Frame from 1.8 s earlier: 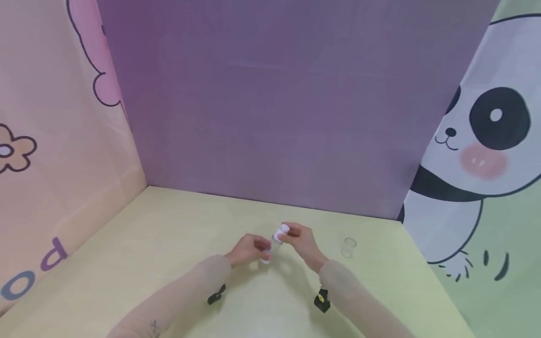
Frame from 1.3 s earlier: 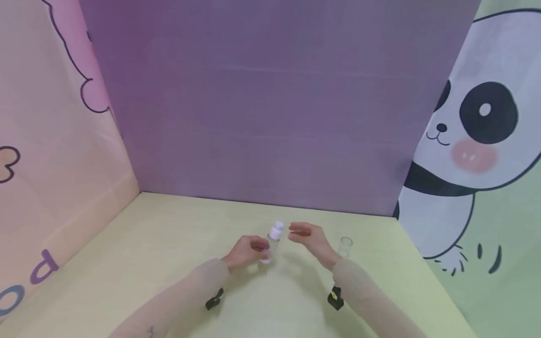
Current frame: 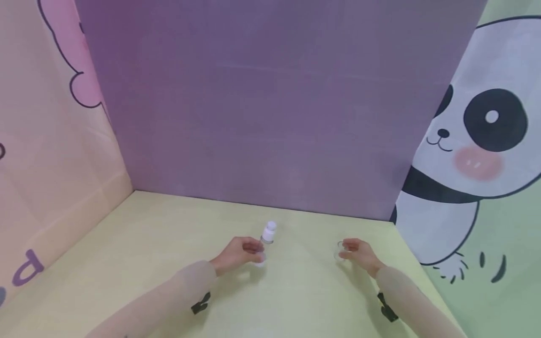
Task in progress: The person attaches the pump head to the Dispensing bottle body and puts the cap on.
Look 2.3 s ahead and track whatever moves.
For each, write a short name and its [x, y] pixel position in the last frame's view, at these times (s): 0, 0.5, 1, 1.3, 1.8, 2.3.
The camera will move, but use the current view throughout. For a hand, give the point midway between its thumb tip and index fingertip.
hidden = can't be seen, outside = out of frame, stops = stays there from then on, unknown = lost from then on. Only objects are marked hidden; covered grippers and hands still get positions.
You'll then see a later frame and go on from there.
white pump head: [270, 231] [269, 232] [268, 231] [268, 231] [274, 231] [281, 231]
transparent plastic cap: [341, 251] [341, 250] [342, 240] [339, 232] [326, 216] [302, 211]
right hand: [342, 248] [340, 248] [341, 236] [337, 228] [324, 212] [302, 204]

